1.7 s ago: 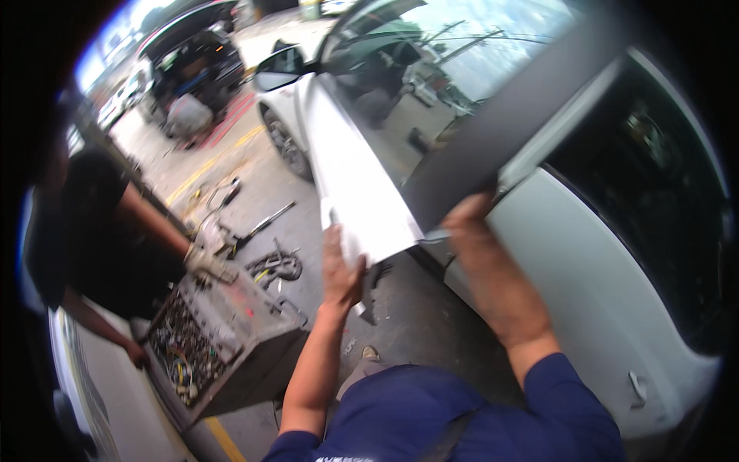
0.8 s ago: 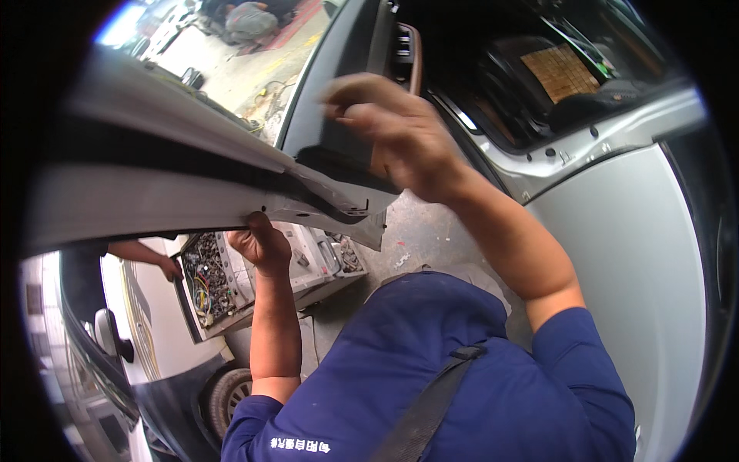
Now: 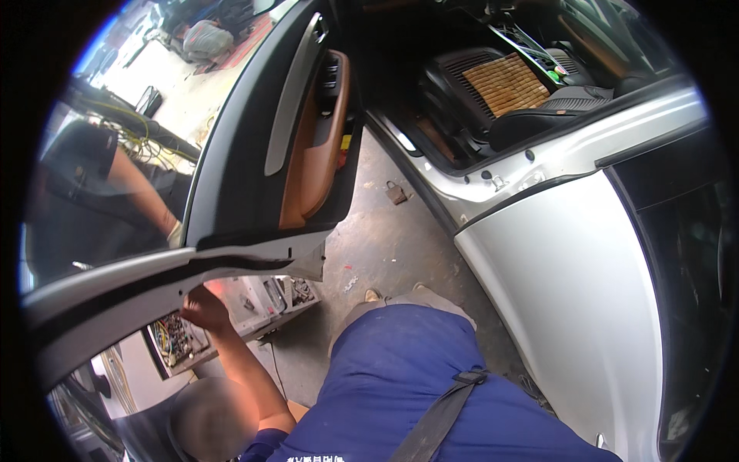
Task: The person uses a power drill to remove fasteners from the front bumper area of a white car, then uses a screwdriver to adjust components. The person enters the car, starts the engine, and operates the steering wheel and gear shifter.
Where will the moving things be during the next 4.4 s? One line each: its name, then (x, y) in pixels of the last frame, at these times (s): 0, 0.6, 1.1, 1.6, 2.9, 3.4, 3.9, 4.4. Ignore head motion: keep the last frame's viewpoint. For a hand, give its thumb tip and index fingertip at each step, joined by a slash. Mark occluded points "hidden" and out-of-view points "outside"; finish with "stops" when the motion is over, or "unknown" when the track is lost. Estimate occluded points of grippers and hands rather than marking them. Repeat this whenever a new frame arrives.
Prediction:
white car door: (260, 156) (279, 105) (287, 88) (288, 92) (268, 90) (369, 34) outside outside
gear shifter: hidden hidden (508, 17) (508, 17) (508, 17) (504, 18) (500, 19) (494, 12)
left hand: (173, 308)/(170, 270) (327, 226)/(320, 213) (328, 186)/(316, 177) (349, 144)/(331, 150) (324, 145)/(313, 160) (411, 86)/(391, 92) outside outside
right hand: (476, 371)/(471, 383) (422, 182)/(447, 193) (367, 27)/(394, 35) (396, 5)/(403, 6) (506, 7)/(503, 10) (494, 12)/(492, 9) (452, 20)/(444, 6) (488, 12)/(489, 10)

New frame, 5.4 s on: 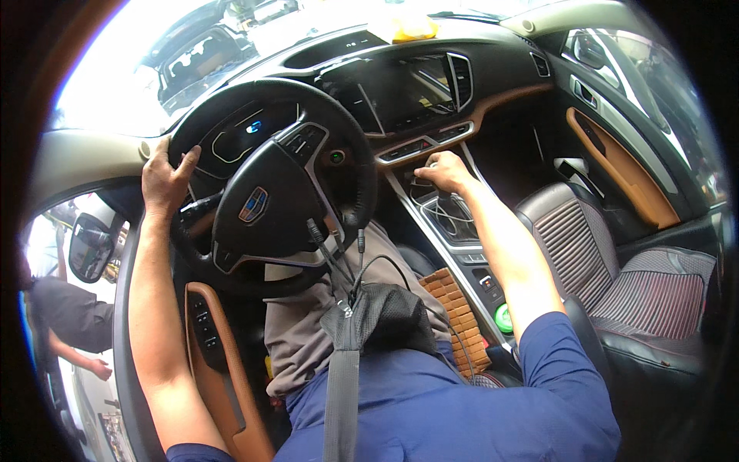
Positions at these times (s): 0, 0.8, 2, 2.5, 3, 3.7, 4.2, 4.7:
black steering wheel: (266, 194) (269, 193) (260, 194) (265, 194) (266, 191) (277, 187) (276, 188) (282, 185)
gear shifter: (436, 169) (451, 182) (452, 182) (481, 209) (475, 208) (475, 208) hidden hidden
left hand: (196, 146)/(174, 136) (194, 148)/(175, 134) (184, 153)/(168, 141) (187, 153)/(171, 142) (190, 161)/(171, 146) (195, 194)/(182, 188) (195, 190)/(180, 182) (197, 188)/(183, 182)
right hand: (419, 174)/(430, 171) (440, 196)/(445, 173) (440, 190)/(450, 177) (457, 208)/(465, 205) (476, 307)/(486, 274) (399, 191)/(401, 170) (321, 103)/(349, 110) (328, 102)/(355, 111)

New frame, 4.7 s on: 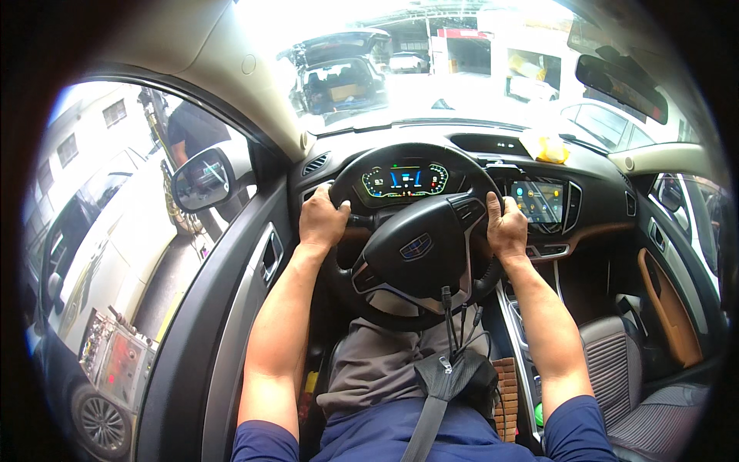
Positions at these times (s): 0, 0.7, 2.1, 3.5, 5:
left hand: (347, 202)/(334, 189) (346, 201)/(332, 188) (312, 338)/(284, 310) (310, 323)/(290, 297) (309, 320)/(292, 295)
right hand: (488, 193)/(497, 208) (486, 194)/(494, 208) (494, 190)/(501, 203) (468, 167)/(481, 174) (477, 173)/(489, 190)

